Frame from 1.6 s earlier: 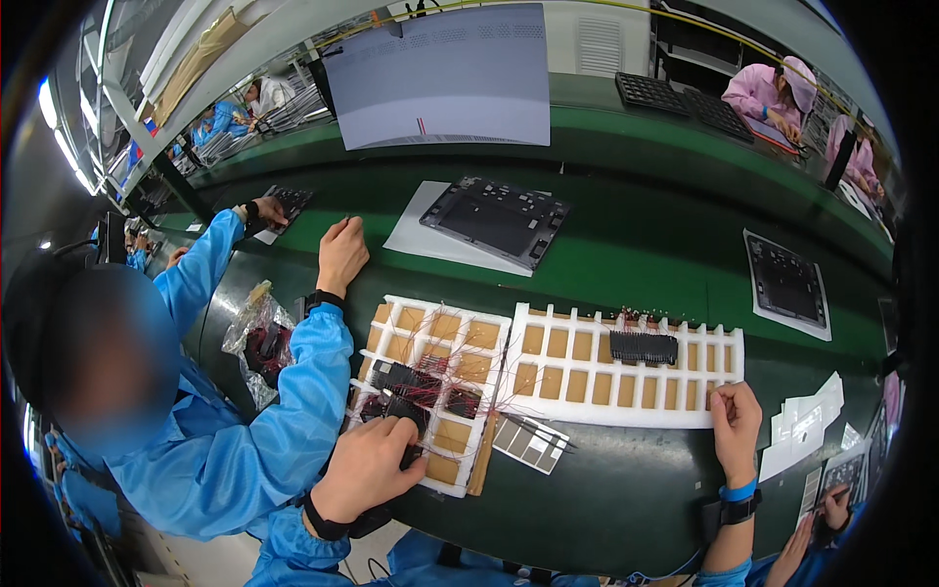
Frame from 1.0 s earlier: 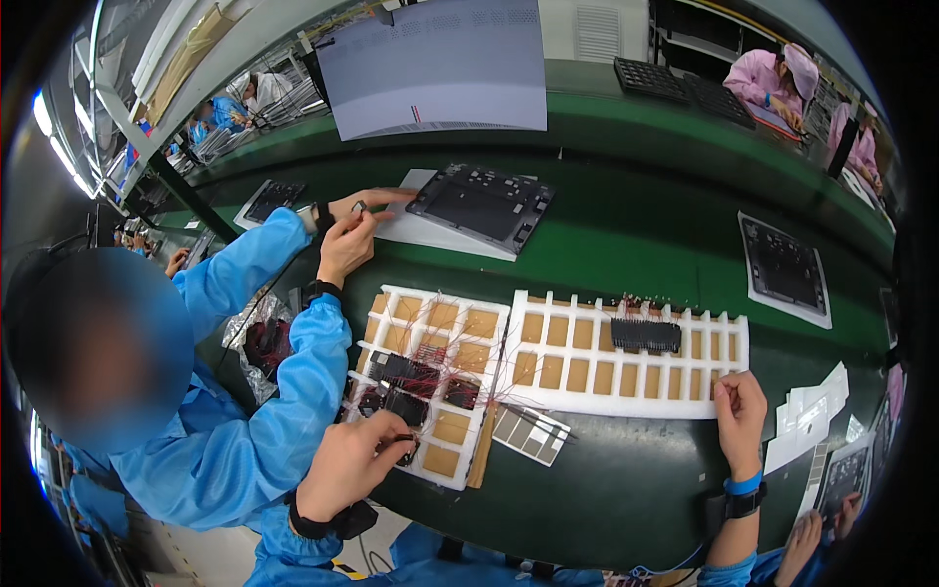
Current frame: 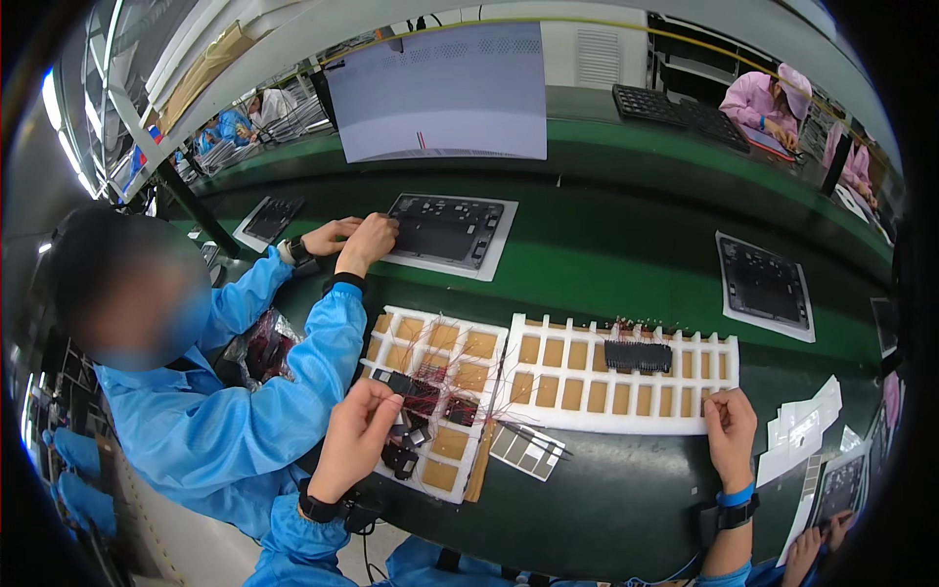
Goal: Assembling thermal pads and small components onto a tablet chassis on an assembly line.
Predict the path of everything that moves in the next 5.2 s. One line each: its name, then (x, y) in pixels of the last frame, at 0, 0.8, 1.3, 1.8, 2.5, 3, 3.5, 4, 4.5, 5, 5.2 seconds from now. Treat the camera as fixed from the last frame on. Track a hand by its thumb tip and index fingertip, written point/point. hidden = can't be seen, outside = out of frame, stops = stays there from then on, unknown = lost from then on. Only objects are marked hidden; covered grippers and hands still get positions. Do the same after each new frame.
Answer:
small black speaker module: (393, 389) (569, 498) (777, 238) (748, 239) (747, 258) (723, 251) (703, 283) stops
small black speaker with wires: hidden hidden hidden hidden hidden hidden hidden (678, 360) (683, 360) (753, 350) (770, 318)
left hand: (400, 401)/(393, 400) (584, 471)/(591, 474) (587, 494)/(583, 515) (375, 230)/(377, 229) (589, 527)/(579, 526) (587, 537)/(577, 532) unknown
right hand: (711, 405)/(712, 406) (603, 508)/(585, 492) (822, 311)/(819, 316) (784, 301)/(788, 305) (777, 310)/(781, 309) (776, 331)/(770, 311) (778, 327)/(783, 288) (680, 362)/(678, 344) (677, 363)/(679, 350) (751, 340)/(753, 336) (784, 310)/(774, 300)

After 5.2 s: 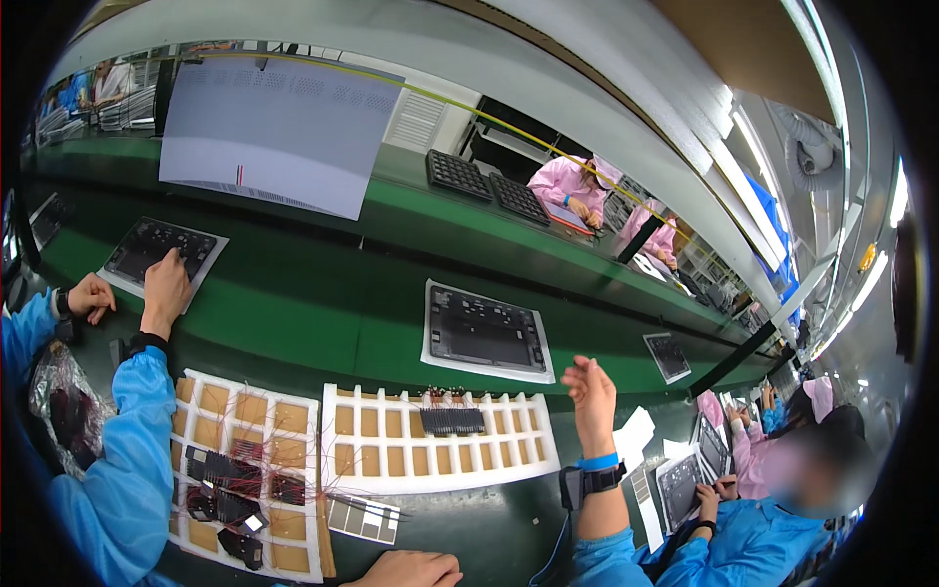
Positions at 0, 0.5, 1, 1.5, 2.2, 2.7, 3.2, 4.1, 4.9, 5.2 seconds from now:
small black speaker with wires: (574, 371) (530, 326) (497, 304) (476, 305) (457, 303) (453, 304) (440, 298) (422, 285) (394, 310) (394, 310)
right hand: (588, 364)/(576, 356) (542, 327)/(548, 331) (530, 320)/(535, 323) (517, 322)/(525, 323) (503, 323)/(510, 322) (503, 317)/(507, 312) (487, 315)/(495, 314) (487, 328)/(472, 316) (473, 357)/(458, 345) (471, 353)/(455, 337)

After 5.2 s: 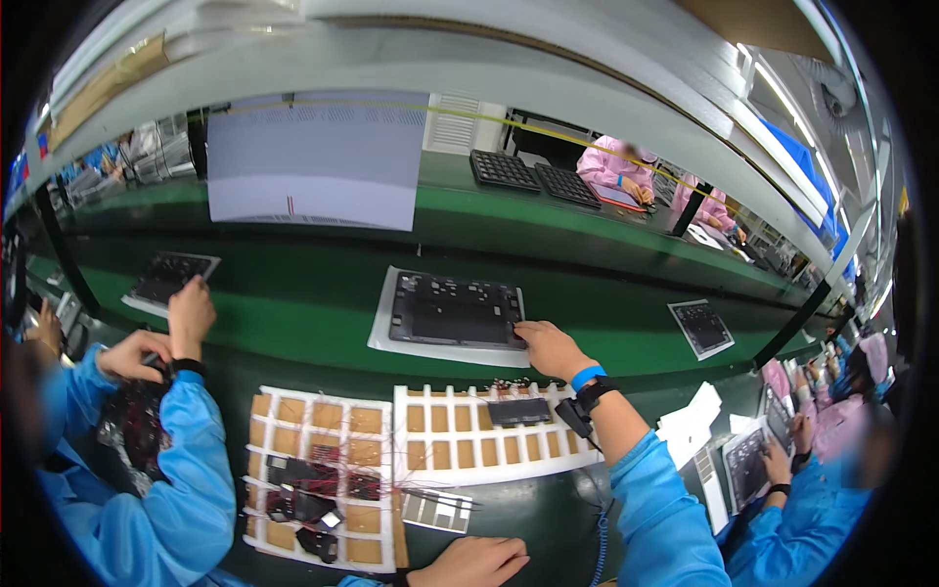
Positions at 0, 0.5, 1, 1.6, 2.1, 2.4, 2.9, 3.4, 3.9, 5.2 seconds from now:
left hand: (525, 559)/(515, 558) (534, 562)/(521, 561) (522, 557)/(507, 556) (559, 555)/(546, 555) (555, 557)/(546, 557) (557, 560)/(548, 558) (555, 561)/(545, 560) (556, 561)/(545, 560) (550, 560)/(537, 559) (562, 561)/(571, 547)
right hand: (533, 344)/(516, 330) (562, 406)/(562, 391) (550, 407)/(548, 401) (567, 410)/(567, 411) (562, 410)/(562, 411) (564, 412)/(563, 414) (564, 413)/(564, 415) (563, 413)/(564, 414) (553, 415)/(553, 414) (356, 530)/(339, 522)

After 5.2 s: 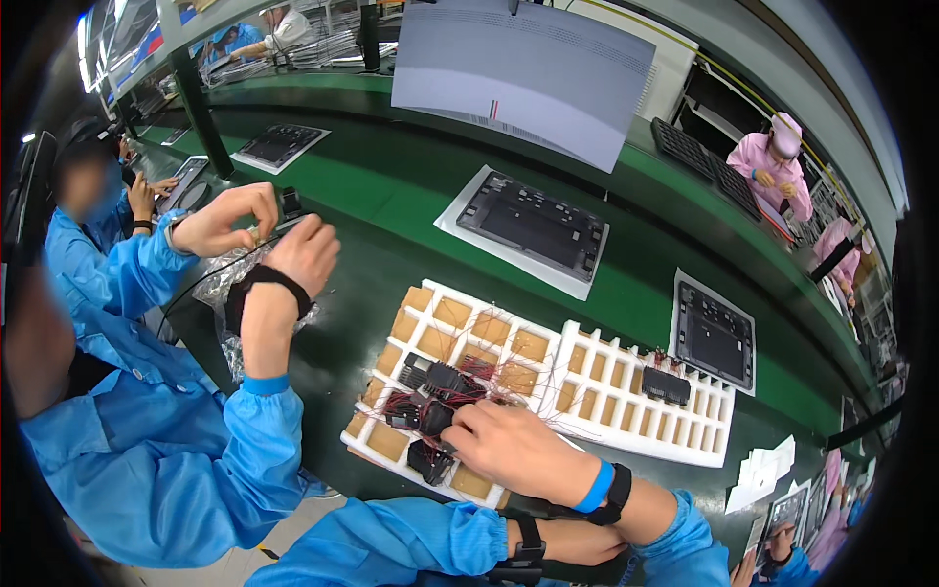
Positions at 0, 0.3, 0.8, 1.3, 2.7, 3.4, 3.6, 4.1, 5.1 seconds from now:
small black speaker module: (440, 424) (450, 425) (660, 355) (776, 349) (723, 351) (719, 353) (720, 349) (710, 338) (710, 338)
small black speaker with wires: hidden hidden hidden hidden hidden hidden hidden (680, 392) (727, 386)
left hand: (621, 548)/(633, 538) (614, 547)/(629, 537) (614, 546)/(612, 538) (617, 547)/(606, 541) (608, 551)/(599, 546) (609, 550)/(600, 545) (610, 549)/(602, 544) (614, 549)/(606, 544) (614, 550)/(609, 542)
right hand: (473, 452)/(460, 439) (477, 449)/(473, 438) (620, 349)/(604, 352) (769, 345)/(769, 352) (712, 354)/(713, 360) (705, 348)/(712, 351) (712, 343)/(713, 350) (676, 409)/(681, 376) (726, 392)/(728, 375)

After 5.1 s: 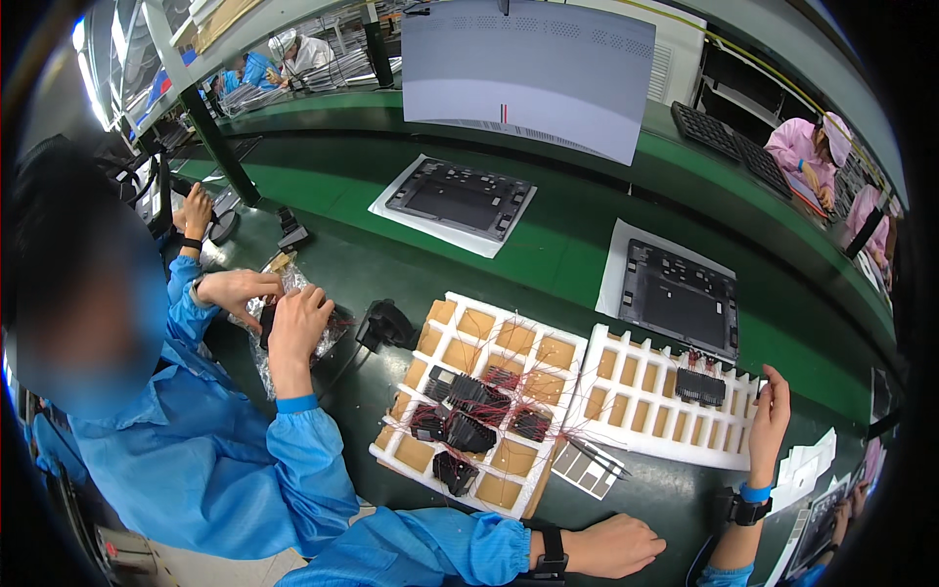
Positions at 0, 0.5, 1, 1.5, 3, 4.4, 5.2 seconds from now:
small black speaker with wires: (766, 382) (778, 385) (791, 346) (733, 295) (682, 269) (682, 267) (661, 258)
right hand: (766, 388)/(767, 369) (751, 395)/(760, 376) (779, 347)/(766, 350) (729, 298)/(719, 294) (685, 279)/(687, 280) (669, 276)/(667, 269) (647, 268)/(653, 260)

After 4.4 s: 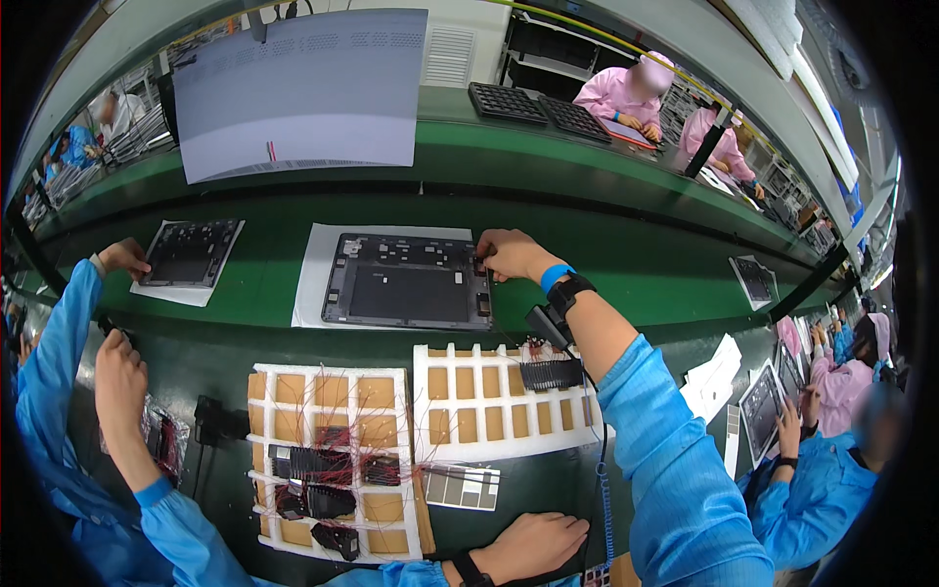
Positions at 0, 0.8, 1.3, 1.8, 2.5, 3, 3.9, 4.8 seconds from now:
small black speaker with wires: (481, 263) (454, 260) (434, 286) stops
left hand: (581, 540)/(569, 539) (583, 535)/(572, 533) (584, 537)/(570, 536) (579, 538)/(570, 535) (578, 510)/(581, 523) (578, 518)/(564, 518) (575, 534)/(560, 534) (573, 534)/(560, 533)
right hand: (485, 263)/(483, 256) (460, 262)/(466, 252) (474, 240)/(472, 242) (609, 339)/(602, 334) (612, 326)/(611, 332) stops

